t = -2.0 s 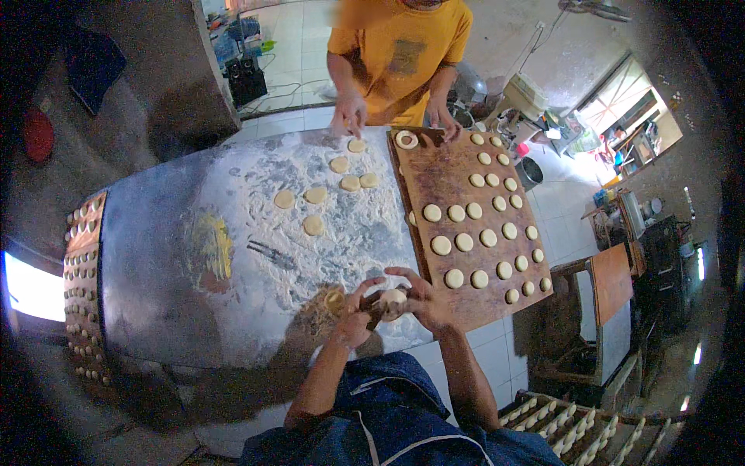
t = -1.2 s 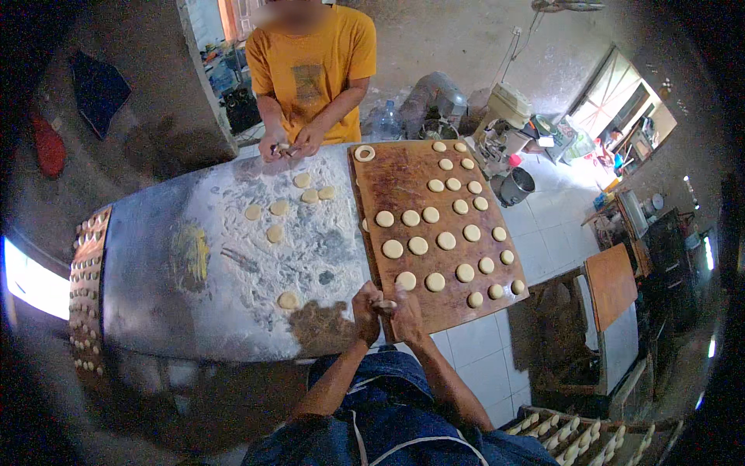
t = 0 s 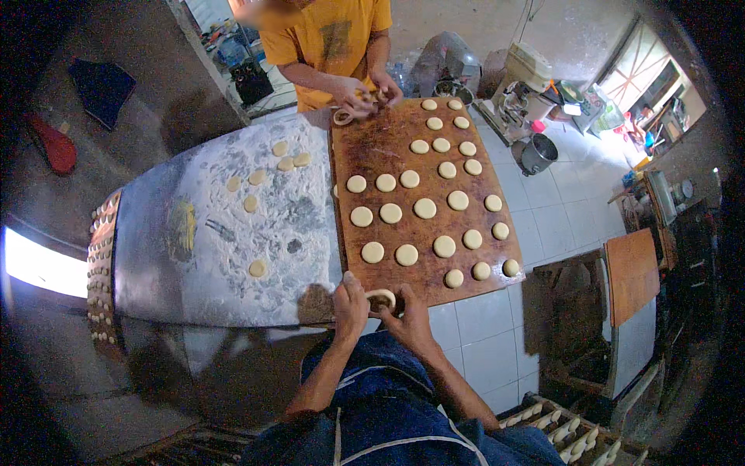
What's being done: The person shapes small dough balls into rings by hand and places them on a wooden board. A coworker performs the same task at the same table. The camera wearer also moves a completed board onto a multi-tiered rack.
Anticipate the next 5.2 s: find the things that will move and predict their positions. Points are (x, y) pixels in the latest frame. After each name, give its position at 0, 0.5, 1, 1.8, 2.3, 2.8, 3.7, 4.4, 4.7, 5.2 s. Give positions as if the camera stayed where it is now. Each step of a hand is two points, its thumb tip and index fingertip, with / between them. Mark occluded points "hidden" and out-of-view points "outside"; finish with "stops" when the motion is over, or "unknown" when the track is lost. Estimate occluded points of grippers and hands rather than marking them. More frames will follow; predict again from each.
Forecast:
pale dough piece: (406, 254) (409, 245) (366, 265) (287, 253) (318, 256) (359, 260) (370, 254) stops
pale dough piece: (372, 252) (372, 252) (337, 260) (292, 273) (267, 281) stops
pale dough piece: (454, 278) (454, 278) (454, 278) (454, 278) (454, 278) (454, 278) (454, 278) (458, 281) (300, 241) (287, 244)
left hand: (354, 278)/(356, 286) (376, 273)/(370, 260) (341, 259)/(331, 251) (288, 255)/(294, 255) (313, 266)/(310, 241) (336, 240)/(349, 251) (352, 240)/(352, 245) (330, 268)/(325, 262) (270, 278)/(268, 277) (288, 247)/(289, 243)
right hand: (381, 310)/(390, 292) (407, 256)/(407, 240) (369, 270)/(370, 261) (293, 258)/(306, 241) (340, 249)/(343, 249) (372, 239)/(361, 260) (384, 265)/(393, 250) (438, 290)/(451, 282) (303, 244)/(306, 238) (298, 248)/(307, 233)

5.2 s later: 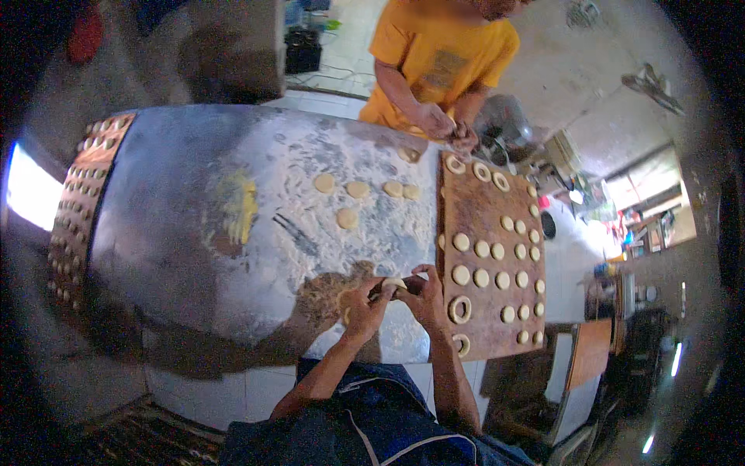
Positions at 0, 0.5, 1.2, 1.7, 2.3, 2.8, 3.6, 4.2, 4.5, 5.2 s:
pale dough piece: (393, 284) (431, 299) (467, 336) (478, 350) (486, 358) (472, 346) (480, 347) stops
pale dough piece: (508, 313) (508, 313) (508, 313) (508, 313) (508, 313) (508, 313) (423, 317) (400, 312) (409, 312) (460, 316)
left hand: (394, 288)/(388, 280) (420, 298)/(415, 289) (465, 317)/(460, 324) (471, 329)/(469, 332) (479, 341)/(482, 333) (470, 340)/(472, 330) (401, 341)/(397, 333) (393, 312)/(387, 305) (403, 312)/(402, 308) (457, 301)/(446, 300)
right hand: (397, 288)/(410, 275) (443, 286)/(429, 293) (475, 325)/(456, 332) (495, 340)/(472, 343) (498, 358)/(482, 358) (491, 346)/(507, 328) (428, 323)/(427, 312) (398, 319)/(413, 304) (402, 319)/(423, 303) (469, 302)/(453, 306)

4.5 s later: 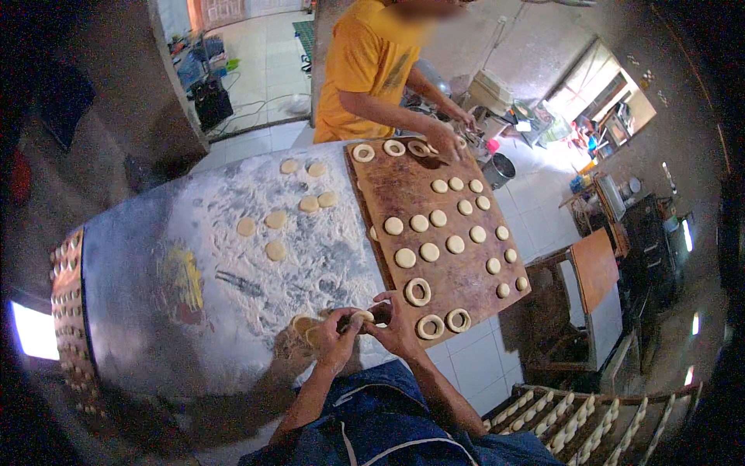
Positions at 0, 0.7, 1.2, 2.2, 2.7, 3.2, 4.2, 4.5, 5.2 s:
pale dough piece: (363, 316) (416, 301) (444, 301) (446, 284) stops
pale dough piece: (503, 290) (503, 290) (503, 290) (503, 290) (502, 294) (320, 294) (341, 306) (374, 303) (443, 295)
left hand: (359, 317)/(358, 313) (406, 288)/(398, 290) (416, 288)/(423, 296) (434, 276)/(429, 267) (414, 287)/(404, 281) (285, 335)/(279, 333) (341, 315)/(332, 294) (360, 289)/(353, 294) (430, 280)/(430, 283)
right hand: (361, 324)/(375, 301) (421, 283)/(410, 293) (461, 285)/(439, 300) (470, 298)/(478, 277) (495, 296)/(500, 295) (318, 297)/(318, 286) (355, 289)/(351, 295) (370, 288)/(365, 291) (455, 282)/(443, 298)

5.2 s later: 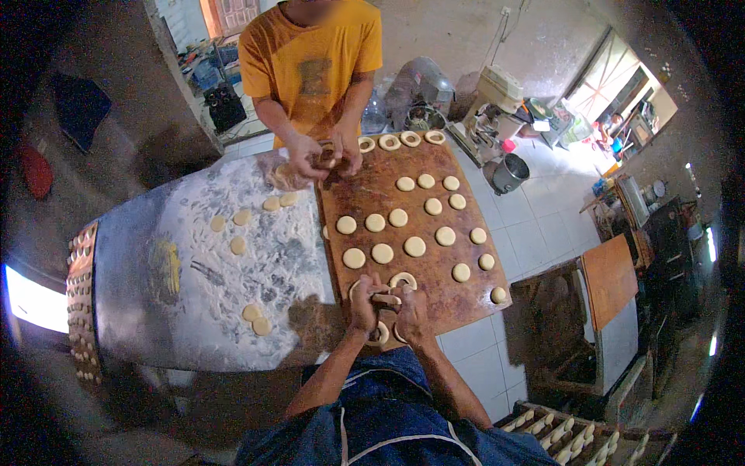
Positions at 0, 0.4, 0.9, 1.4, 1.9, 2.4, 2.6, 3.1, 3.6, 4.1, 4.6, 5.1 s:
pale dough piece: (385, 299) (413, 318) (434, 327) (443, 317) stops
pale dough piece: (461, 271) (461, 271) (461, 271) (461, 271) (467, 279) (285, 312) (273, 315) (284, 318) (318, 299) (375, 303) (424, 303) (442, 283)
left hand: (374, 282)/(379, 285) (389, 284)/(397, 291) (417, 303)/(418, 315) (438, 309)/(434, 301) (271, 303)/(267, 299) (250, 320)/(245, 319) (269, 320)/(264, 316) (286, 322)/(284, 307) (301, 285)/(312, 292) (368, 289)/(370, 284) (419, 285)/(412, 289) (428, 261)/(425, 266)
right hand: (400, 286)/(392, 302) (425, 296)/(404, 308) (450, 321)/(437, 327) (465, 306)/(481, 284) (461, 281)/(466, 280) (285, 309)/(284, 295) (286, 314)/(289, 302) (289, 303)/(286, 294) (330, 282)/(326, 298) (382, 287)/(373, 294) (415, 308)/(418, 292) (447, 291)/(458, 280)

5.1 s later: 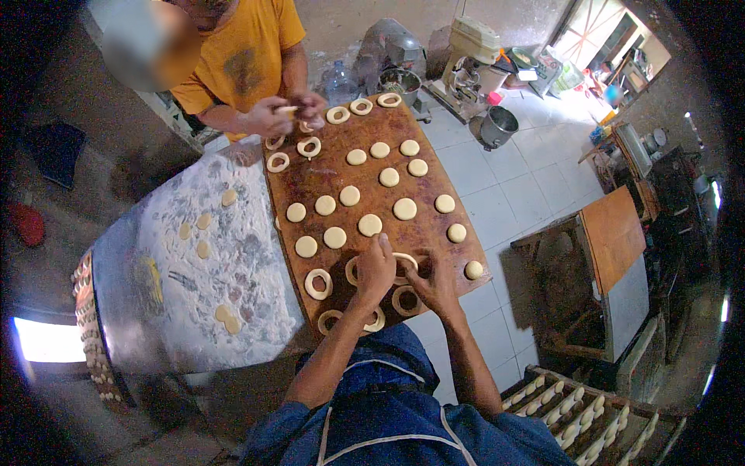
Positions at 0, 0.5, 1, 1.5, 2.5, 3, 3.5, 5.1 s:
pale dough piece: (474, 269) (477, 263) (459, 286) (278, 280) (255, 304) (246, 298) (275, 306) (453, 289)
pale dough piece: (456, 233) (456, 233) (461, 243) (220, 296) stops
left hand: (387, 240)/(386, 245) (420, 242)/(415, 236) (463, 249)/(457, 230) (226, 297)/(215, 287) (258, 315)/(251, 290) (239, 289)/(253, 287) (260, 291)/(281, 297) (316, 309)/(311, 304)
right hand: (408, 272)/(421, 258) (471, 270)/(476, 258) (457, 291)/(461, 281) (281, 279)/(283, 269) (262, 278)/(258, 278) (238, 279)/(246, 302) (267, 297)/(274, 302) (463, 285)/(475, 277)

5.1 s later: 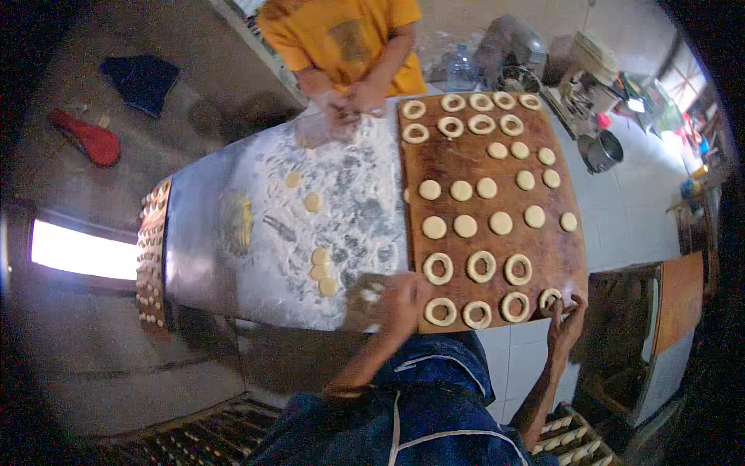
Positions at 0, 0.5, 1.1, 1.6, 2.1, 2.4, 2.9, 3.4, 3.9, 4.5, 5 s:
pale dough piece: (328, 285) (346, 279) (324, 286) (336, 279) (395, 275) (439, 279) (532, 285) (585, 297) (586, 290) (571, 290) (535, 302)
pale dough piece: (320, 273) (320, 273) (320, 273) (320, 273) (320, 273) (320, 273) (320, 273) (320, 273) (320, 273) (320, 273) (342, 270)
left hand: (424, 289)/(421, 282) (350, 280)/(347, 274) (343, 280)/(341, 268) (337, 271)/(347, 261) (384, 247)/(402, 258) (438, 258)/(444, 263) (518, 270)/(509, 273) (555, 264)/(555, 282) (574, 282)/(567, 268) (313, 274)/(306, 265) (332, 277)/(336, 265)
right hand: (561, 301)/(572, 297) (375, 290)/(378, 274) (336, 294)/(337, 261) (368, 263)/(366, 278) (418, 258)/(416, 264) (453, 267)/(445, 278) (520, 283)/(513, 293) (572, 298)/(560, 291) (573, 301)/(594, 291) (558, 296)/(570, 283) (343, 280)/(348, 262)

